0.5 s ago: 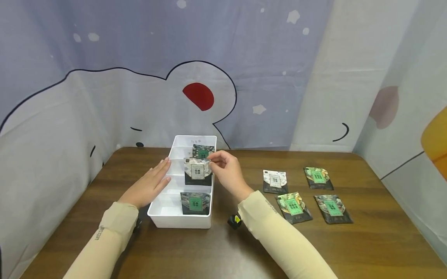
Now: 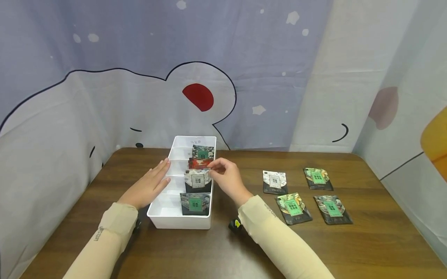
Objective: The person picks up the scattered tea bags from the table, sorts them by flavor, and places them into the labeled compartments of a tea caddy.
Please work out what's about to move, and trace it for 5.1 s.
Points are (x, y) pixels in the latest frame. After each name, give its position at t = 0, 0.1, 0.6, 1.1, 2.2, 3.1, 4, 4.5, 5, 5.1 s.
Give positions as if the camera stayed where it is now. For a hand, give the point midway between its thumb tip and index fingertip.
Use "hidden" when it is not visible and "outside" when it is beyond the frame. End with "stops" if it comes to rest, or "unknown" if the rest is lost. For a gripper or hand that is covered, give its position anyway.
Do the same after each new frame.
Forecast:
white and black tea bag: (275, 182) (275, 182) (275, 182) (275, 182) (273, 182) (272, 182) (259, 177) (251, 173) (241, 165) (239, 165)
right hand: (207, 169) (208, 170) (217, 169) (241, 166) (276, 178) (275, 178) (266, 170) (259, 168) (250, 164) (248, 164)

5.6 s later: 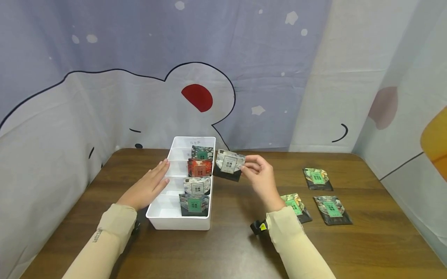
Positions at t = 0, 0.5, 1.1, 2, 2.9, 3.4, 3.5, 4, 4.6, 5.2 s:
white and black tea bag: (229, 166) (214, 166) (199, 173) (197, 187) stops
right hand: (240, 163) (226, 163) (210, 167) (208, 172) (236, 176) (258, 179) (262, 180) (285, 189) (290, 204) (289, 202)

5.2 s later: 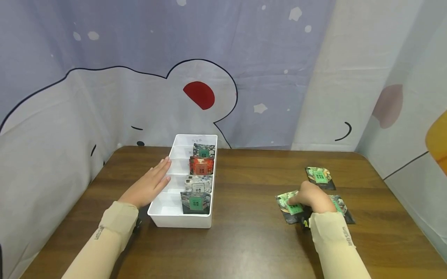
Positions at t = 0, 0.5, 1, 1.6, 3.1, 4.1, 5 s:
yellow-green tea bag: (292, 207) (287, 205) (280, 200) (264, 190) (219, 132) (205, 137) (202, 142)
right hand: (291, 201) (288, 195) (282, 187) (272, 180) (231, 130) (215, 132) (219, 137)

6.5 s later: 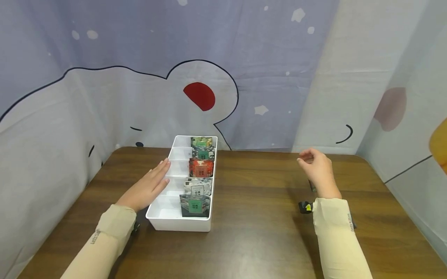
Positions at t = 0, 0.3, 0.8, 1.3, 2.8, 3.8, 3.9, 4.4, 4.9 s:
yellow-green tea bag: (320, 180) (320, 180) (320, 180) (318, 180) (311, 174) (279, 162) (277, 161) (260, 153) (243, 146)
right hand: (296, 157) (307, 162) (318, 170) (320, 179) (315, 167) (286, 158) (283, 156) (269, 151) (251, 144)

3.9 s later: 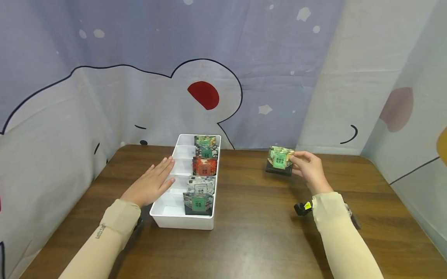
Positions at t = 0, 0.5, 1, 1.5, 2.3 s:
yellow-green tea bag: (280, 160) (263, 152) (246, 145) (234, 135) (213, 130)
right hand: (287, 156) (272, 151) (255, 144) (242, 134) (223, 130)

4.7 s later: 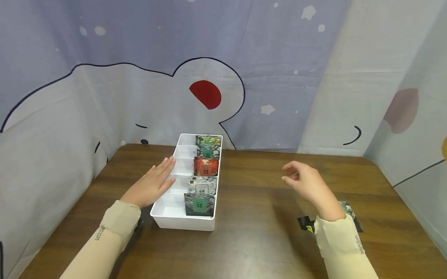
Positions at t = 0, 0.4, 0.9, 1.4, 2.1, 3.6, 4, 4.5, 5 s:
dark tea bag with green label: (351, 215) (351, 215) (351, 215) (351, 215) (339, 215) (318, 205) (307, 203) (290, 196) (273, 189)
right hand: (279, 173) (295, 180) (316, 185) unknown

